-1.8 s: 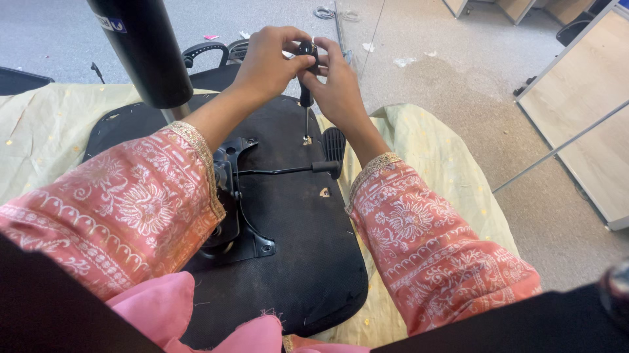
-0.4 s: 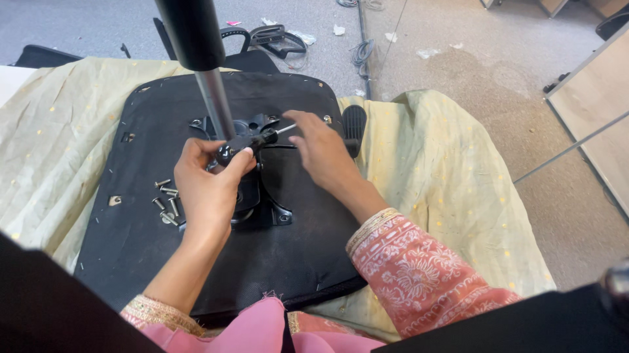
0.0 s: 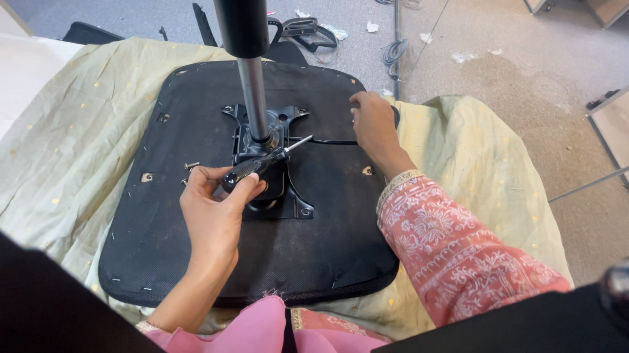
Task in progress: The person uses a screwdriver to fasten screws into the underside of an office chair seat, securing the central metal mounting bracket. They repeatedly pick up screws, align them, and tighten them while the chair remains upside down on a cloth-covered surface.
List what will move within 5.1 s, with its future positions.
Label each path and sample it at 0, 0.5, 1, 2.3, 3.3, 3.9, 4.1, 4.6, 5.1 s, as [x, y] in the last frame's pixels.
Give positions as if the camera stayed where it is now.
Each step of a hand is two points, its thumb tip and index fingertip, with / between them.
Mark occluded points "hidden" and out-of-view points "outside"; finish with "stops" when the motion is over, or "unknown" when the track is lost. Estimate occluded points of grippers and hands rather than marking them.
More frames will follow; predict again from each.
black-handled screwdriver: [267, 161] [272, 160] [273, 157] [275, 164] [274, 218] [261, 224] [265, 229] [289, 237] [305, 233]
silver screw: [359, 116] [358, 118] [358, 120] hidden hidden hidden hidden [377, 198] [376, 199]
left hand: [252, 176]/[235, 174] [262, 173]/[246, 172] [260, 175]/[244, 174] [237, 182]/[243, 175] [209, 211]/[228, 223] [199, 224]/[223, 234] [209, 229]/[224, 244] [246, 243]/[258, 238] [270, 251]/[265, 233]
right hand: [354, 111]/[353, 102] [351, 121]/[366, 116] [356, 118]/[369, 122] [373, 67]/[378, 73] [383, 186]/[380, 187] [379, 193]/[378, 189] [380, 194]/[378, 188] [381, 196]/[377, 189] [376, 197]/[376, 190]

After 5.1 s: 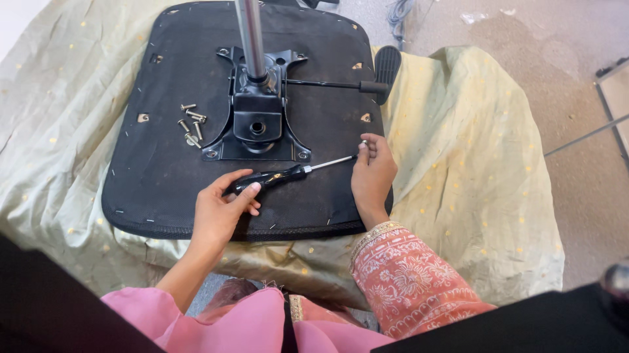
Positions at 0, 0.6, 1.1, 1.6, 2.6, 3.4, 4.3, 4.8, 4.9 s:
black-handled screwdriver: [292, 174] [290, 173] [297, 180] [293, 177] [295, 177] [297, 176] [303, 140] [317, 88] [316, 87]
silver screw: [363, 144] [357, 144] [318, 138] [318, 144] [306, 149] [305, 150] stops
left hand: [257, 188]/[253, 173] [251, 185]/[250, 177] [251, 183]/[248, 171] [250, 181]/[245, 161] [253, 183]/[247, 164] [254, 181]/[247, 162] [288, 94]/[289, 75] [317, 78]/[317, 41] [315, 75]/[316, 41]
right hand: [363, 144]/[364, 137] [356, 143]/[355, 138] [321, 138]/[319, 132] [326, 142]/[317, 142] [312, 147]/[305, 145] [310, 146]/[309, 147] [290, 122]/[296, 103] [311, 78]/[321, 39] [313, 76]/[322, 37]

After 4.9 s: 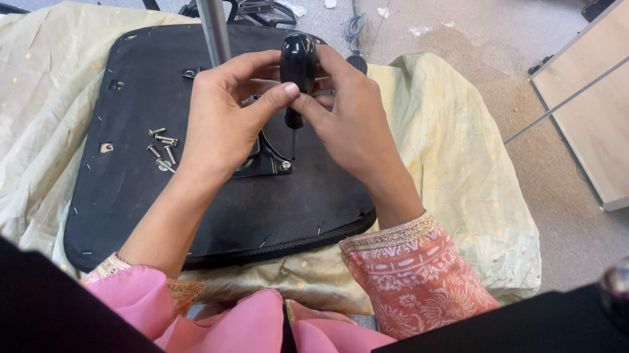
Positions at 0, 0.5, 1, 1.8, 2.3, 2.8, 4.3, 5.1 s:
black-handled screwdriver: [296, 103] [290, 105] [290, 107] [289, 108] [291, 109] [294, 111] [293, 109] [283, 106]
left hand: [294, 91]/[291, 58] [289, 92]/[286, 61] [288, 94]/[287, 64] [264, 103]/[274, 96] [287, 172]/[285, 158] [286, 171]/[284, 160] stops
right hand: [292, 92]/[297, 54] [283, 99]/[291, 62] [284, 99]/[292, 61] [278, 101]/[289, 70] [282, 103]/[297, 72] [284, 102]/[300, 75] [278, 81]/[294, 32] [260, 70]/[274, 37]

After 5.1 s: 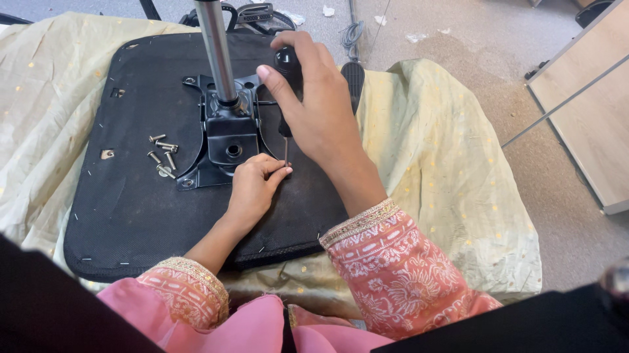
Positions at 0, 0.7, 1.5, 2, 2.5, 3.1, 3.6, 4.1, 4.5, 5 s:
black-handled screwdriver: [287, 108] [283, 107] [273, 107] [274, 108] [278, 107] stops
left hand: [288, 169]/[286, 162] [289, 169]/[286, 162] [290, 165]/[285, 156] [283, 115]/[273, 98] [292, 118]/[287, 111] [286, 119]/[282, 110] [292, 125]/[283, 113] [279, 118]/[277, 107] [294, 124]/[287, 108] [276, 118]/[275, 103]
right hand: [264, 73]/[278, 41] [257, 83]/[279, 45] [252, 86]/[258, 44] [253, 83]/[255, 42] [262, 81]/[269, 44] [263, 94]/[258, 36] [255, 93]/[278, 57] [272, 91]/[264, 41] [266, 92]/[280, 61] [274, 93]/[271, 47]

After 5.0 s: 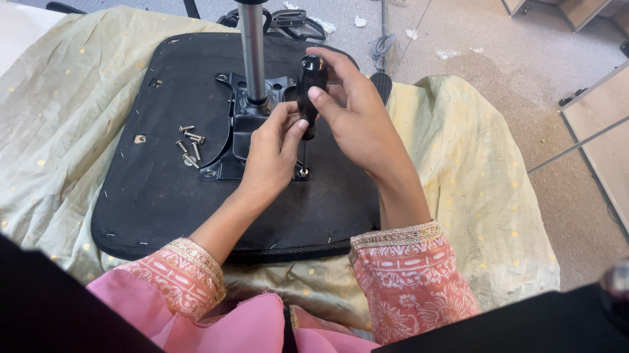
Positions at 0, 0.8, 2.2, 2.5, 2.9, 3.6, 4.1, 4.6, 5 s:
black-handled screwdriver: [309, 114] [308, 116] [312, 116] [310, 113] [316, 115] [322, 112] [323, 109] [327, 111] [330, 116]
left hand: [304, 120]/[305, 106] [305, 125]/[307, 109] [310, 124]/[310, 113] [310, 125]/[311, 112] [311, 127]/[305, 108] [328, 86]/[324, 63] [321, 70]/[329, 45] [332, 70]/[347, 40] [344, 80]/[356, 54]
right hand: [307, 96]/[308, 53] [302, 107]/[299, 55] [301, 106]/[311, 62] [307, 105]/[316, 71] [303, 99]/[317, 64] [303, 91]/[333, 71] [321, 90]/[331, 50] [315, 95]/[323, 69] [317, 105]/[333, 86]

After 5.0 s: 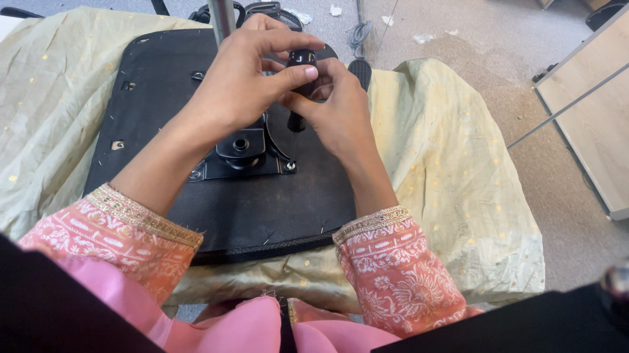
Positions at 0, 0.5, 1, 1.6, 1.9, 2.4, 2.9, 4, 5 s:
left hand: [307, 69]/[317, 41] [299, 59]/[315, 33] [299, 54]/[314, 32] [302, 57]/[317, 33] [311, 72]/[323, 46] [301, 59]/[311, 36] [297, 59]/[304, 35] [284, 76]/[289, 51] [295, 64]/[292, 34]
right hand: [284, 97]/[301, 77] [292, 95]/[294, 65] [293, 96]/[298, 59] [289, 98]/[292, 62] [280, 102]/[298, 83] [289, 95]/[289, 70] [280, 103]/[277, 76] [287, 111]/[278, 79] [275, 104]/[275, 78]

